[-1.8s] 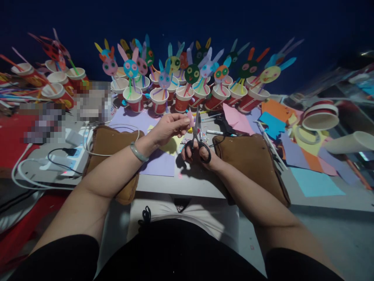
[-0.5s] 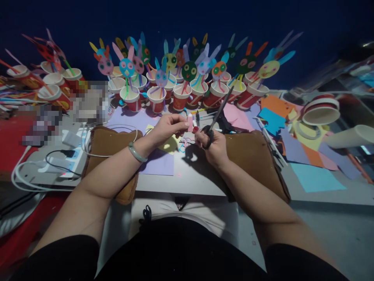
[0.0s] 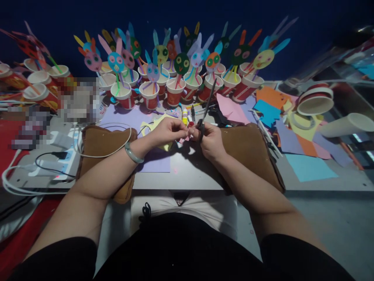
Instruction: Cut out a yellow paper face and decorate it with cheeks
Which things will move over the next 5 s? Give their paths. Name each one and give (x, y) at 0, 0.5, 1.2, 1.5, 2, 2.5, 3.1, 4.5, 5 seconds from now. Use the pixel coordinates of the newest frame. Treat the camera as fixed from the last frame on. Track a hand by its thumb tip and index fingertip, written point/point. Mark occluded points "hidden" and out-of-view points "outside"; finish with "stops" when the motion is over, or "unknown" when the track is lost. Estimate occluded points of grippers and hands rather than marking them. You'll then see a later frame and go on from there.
black-handled scissors: (205, 112) (206, 114) (187, 128) (186, 129) (186, 129) (187, 127) (187, 128) (204, 123) (198, 119)
small pink paper piece: (189, 133) (186, 124) (182, 115) (182, 115) (182, 116) (181, 117) (180, 118) (188, 144) (187, 134)
left hand: (193, 135)/(186, 137) (191, 124)/(183, 127) (185, 116)/(178, 119) (186, 117)/(178, 121) (184, 116)/(178, 121) (184, 116)/(177, 120) (181, 116)/(175, 118) (193, 146)/(187, 148) (191, 138)/(189, 141)
right hand: (187, 129)/(193, 132) (186, 130)/(194, 132) (176, 142)/(185, 142) (176, 142)/(186, 142) (177, 140)/(186, 142) (177, 140)/(187, 142) (179, 141)/(190, 142) (192, 143)/(188, 139) (187, 137)/(192, 135)

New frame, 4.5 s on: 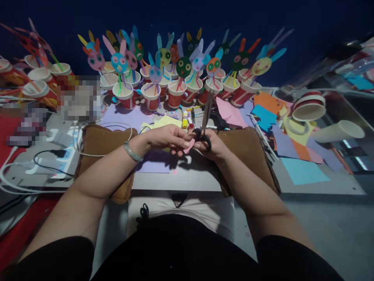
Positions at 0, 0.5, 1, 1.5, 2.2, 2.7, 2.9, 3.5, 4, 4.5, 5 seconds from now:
black-handled scissors: (205, 125) (199, 121) (195, 128) (195, 128) (188, 130) (188, 130) (188, 130) (188, 130) stops
small pink paper piece: (189, 145) (187, 135) (188, 136) (188, 135) (187, 117) (187, 116) (187, 116) (186, 117) (186, 118) (184, 118) (183, 119)
left hand: (194, 147)/(187, 149) (192, 139)/(190, 142) (188, 140)/(185, 140) (188, 138)/(185, 140) (186, 117)/(182, 121) (186, 117)/(182, 122) (185, 117)/(181, 123) (187, 116)/(181, 121) (186, 116)/(181, 121) (184, 116)/(179, 121) (182, 116)/(178, 121)
right hand: (193, 145)/(189, 140) (188, 138)/(192, 137) (184, 135)/(191, 137) (184, 135)/(192, 137) (183, 143)/(186, 143) (181, 143)/(187, 143) stops

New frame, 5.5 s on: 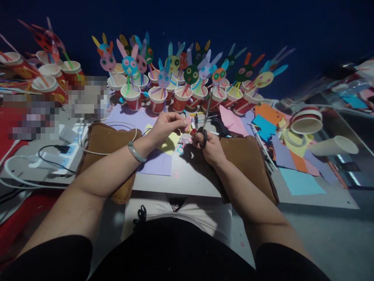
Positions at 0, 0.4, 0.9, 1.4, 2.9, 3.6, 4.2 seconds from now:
black-handled scissors: (205, 124) (204, 124) (199, 127) (208, 128) (198, 125) (216, 126) (219, 122)
small pink paper piece: (188, 123) (193, 134) (193, 134) (187, 126) (166, 165) stops
yellow paper sheet with drawn outlines: (169, 143) (169, 143) (169, 143) (169, 143) (169, 134) (186, 92) (198, 113)
left hand: (191, 121)/(185, 127) (197, 128)/(191, 134) (197, 134)/(190, 136) (190, 127)/(184, 127) (159, 134)/(159, 126) (175, 105)/(169, 103) (188, 121)/(183, 118)
right hand: (193, 132)/(196, 141) (190, 138)/(194, 141) (188, 141)/(194, 142) (199, 126)/(201, 134) (193, 131)/(196, 136) (206, 125)/(202, 125) (207, 125)/(211, 132)

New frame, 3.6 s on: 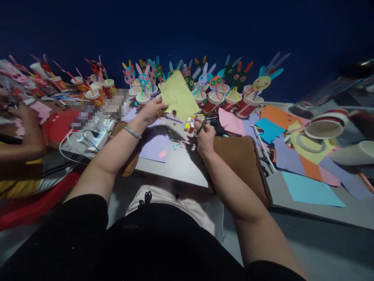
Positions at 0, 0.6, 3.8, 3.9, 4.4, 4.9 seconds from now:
black-handled scissors: (204, 123) (207, 119) (186, 125) stops
yellow paper sheet with drawn outlines: (178, 96) (187, 111) (175, 108) stops
left hand: (171, 106)/(167, 104) (181, 118)/(179, 117) (181, 122)/(177, 126) (181, 123)/(178, 126) (180, 118)/(178, 124) (180, 118)/(175, 123)
right hand: (194, 121)/(193, 122) (196, 121)/(201, 128) (179, 133)/(188, 142) (178, 133)/(188, 142) (179, 132)/(186, 143) (178, 134)/(185, 143)

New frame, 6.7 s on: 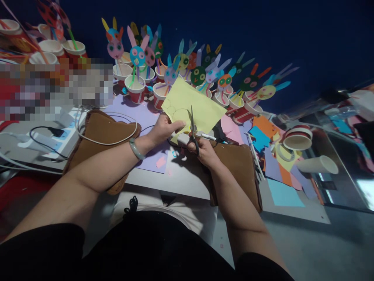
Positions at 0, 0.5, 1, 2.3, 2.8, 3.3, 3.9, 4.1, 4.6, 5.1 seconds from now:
left hand: (186, 122)/(177, 126) (186, 124)/(181, 122) (187, 122)/(178, 125) (188, 124)/(187, 113) (189, 123)/(186, 115) (189, 123)/(188, 117) stops

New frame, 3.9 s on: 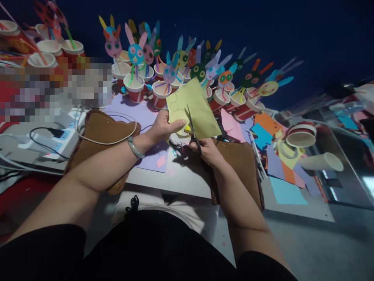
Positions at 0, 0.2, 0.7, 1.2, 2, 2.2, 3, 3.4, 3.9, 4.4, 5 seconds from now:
yellow paper sheet with drawn outlines: (192, 109) (193, 109) (192, 111) (193, 112) (192, 109) (192, 108) (183, 101) (190, 113) (193, 116) stops
left hand: (190, 120)/(188, 115) (189, 120)/(188, 116) (189, 122)/(188, 117) (189, 122)/(188, 117) (190, 119)/(180, 122) (189, 115)/(181, 121) (181, 106)/(177, 108) (185, 119)/(181, 120) (189, 125)/(182, 126) stops
right hand: (186, 144)/(192, 151) (185, 144)/(190, 150) (185, 145)/(190, 150) (186, 144)/(190, 148) (187, 144)/(195, 146) (187, 144)/(191, 148) (189, 150)/(195, 156) (192, 148)/(196, 154) stops

